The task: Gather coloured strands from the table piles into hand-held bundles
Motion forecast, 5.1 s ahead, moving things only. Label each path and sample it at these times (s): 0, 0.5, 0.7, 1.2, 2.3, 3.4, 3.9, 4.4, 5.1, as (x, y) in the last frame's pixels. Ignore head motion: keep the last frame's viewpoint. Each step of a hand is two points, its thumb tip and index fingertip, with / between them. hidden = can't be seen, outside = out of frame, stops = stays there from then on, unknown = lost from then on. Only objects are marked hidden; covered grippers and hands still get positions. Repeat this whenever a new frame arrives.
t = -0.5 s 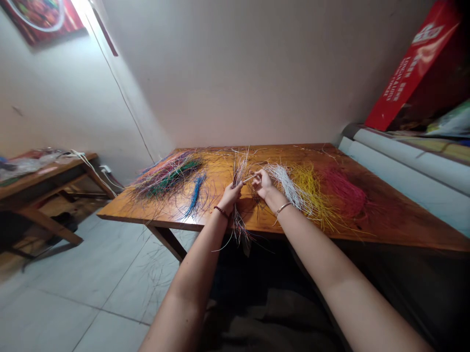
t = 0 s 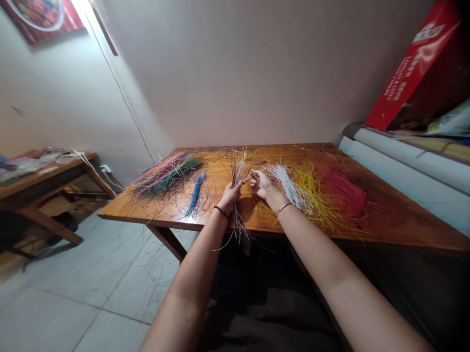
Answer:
bundle of dark mixed-colour strands: (236, 197) (236, 196) (235, 197) (236, 199) (236, 197) (234, 196) (234, 196) (235, 197) (227, 193)
bunch of white strands: (239, 170) (239, 170) (239, 170) (244, 171) (243, 170) (241, 167) (241, 168) (244, 169) (231, 158)
left hand: (244, 181)/(243, 185) (244, 181)/(243, 185) (245, 181)/(243, 185) (247, 182)/(246, 186) (246, 182)/(246, 185) (244, 180)/(244, 184) (244, 181)/(244, 184) (245, 181)/(245, 186) (228, 176)/(235, 181)
right hand: (253, 172)/(254, 173) (249, 172)/(249, 172) (247, 174)/(247, 173) (248, 173)/(250, 178) (248, 170)/(251, 176) (247, 170)/(249, 176) (247, 173)/(251, 181) (247, 173)/(249, 182) (231, 158)/(241, 168)

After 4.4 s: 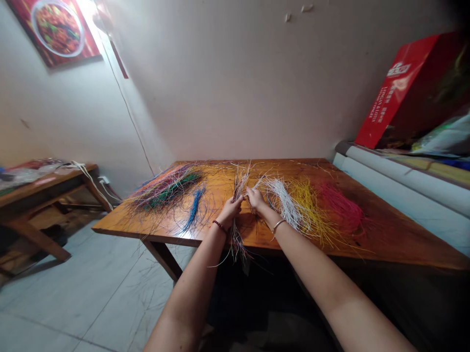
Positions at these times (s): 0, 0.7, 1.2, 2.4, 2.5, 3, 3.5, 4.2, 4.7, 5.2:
bundle of dark mixed-colour strands: (234, 211) (227, 208) (212, 218) (217, 222) (217, 222) (221, 224) (221, 220) stops
bunch of white strands: (243, 184) (231, 173) (218, 168) (228, 175) (226, 175) (231, 175) (236, 172) (236, 178) stops
left hand: (245, 196)/(244, 200) (228, 191)/(235, 196) (211, 202)/(219, 207) (218, 205)/(226, 210) (218, 205)/(225, 209) (224, 207)/(230, 213) stops
right hand: (247, 188)/(249, 196) (231, 173)/(240, 183) (218, 160)/(231, 169) (235, 159)/(228, 157) (235, 160)/(226, 159) (236, 161)/(228, 157) (249, 151)/(239, 150) (247, 155)/(234, 162) (236, 173)/(232, 170) (235, 176)/(229, 172)

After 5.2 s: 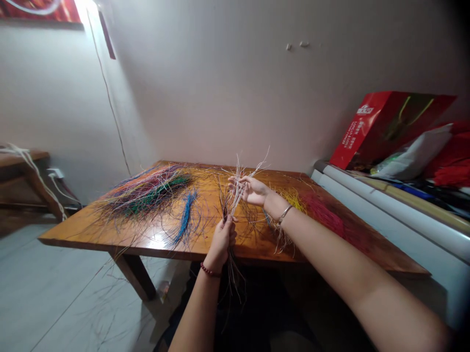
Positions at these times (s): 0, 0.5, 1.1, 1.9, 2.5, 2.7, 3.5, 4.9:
bunch of white strands: (239, 188) (239, 187) (238, 187) (241, 183) (247, 181) (250, 182) (286, 158) (292, 190)
right hand: (239, 183)/(232, 178) (238, 180)/(235, 175) (235, 183)/(233, 177) (234, 183)/(234, 180) (242, 170)/(249, 176) (245, 168)/(253, 175) (275, 141)/(285, 146) (278, 175)/(285, 173)

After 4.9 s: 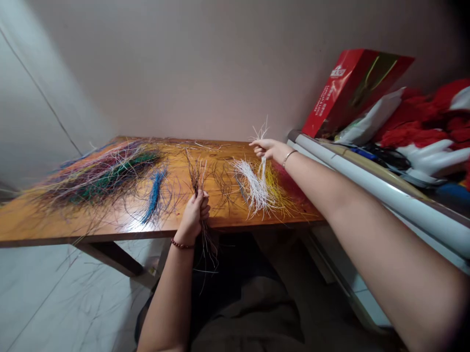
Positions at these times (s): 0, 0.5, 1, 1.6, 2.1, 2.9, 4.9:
bunch of white strands: (263, 161) (252, 164) (251, 159) (251, 158) (251, 157) (253, 149) hidden
right hand: (250, 147)/(257, 144) (242, 147)/(243, 149) (244, 144)/(242, 147) (242, 141)/(242, 145) (245, 137)/(242, 142) (247, 122)/(248, 132) unknown

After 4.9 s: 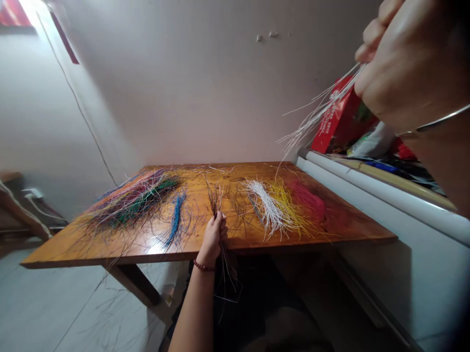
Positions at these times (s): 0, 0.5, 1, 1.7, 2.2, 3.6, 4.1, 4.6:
bundle of dark mixed-colour strands: (218, 226) (220, 234) (224, 234) (229, 237) (199, 235) (213, 233) (210, 234) (216, 233)
bunch of white strands: hidden (330, 145) (322, 147) (325, 156) hidden (282, 193) (270, 203) (271, 209)
left hand: (222, 213)/(225, 220) (225, 219)/(236, 222) (239, 223)/(239, 221) (245, 231)/(246, 237) (204, 215)/(206, 221) (218, 214)/(222, 218) (214, 215)/(219, 219) (221, 217)/(225, 223)

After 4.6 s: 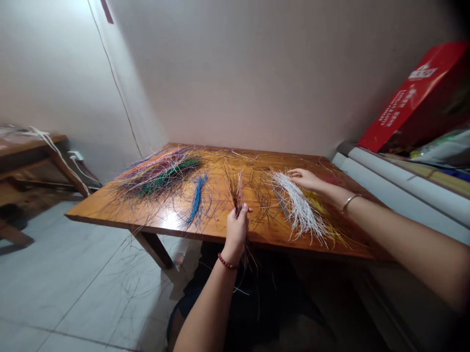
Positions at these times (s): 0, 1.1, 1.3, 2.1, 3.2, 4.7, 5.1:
right hand: (291, 180)/(287, 176) (305, 202)/(303, 205) (308, 196)/(296, 198) (285, 205)/(280, 206) (260, 193)/(253, 192) unknown

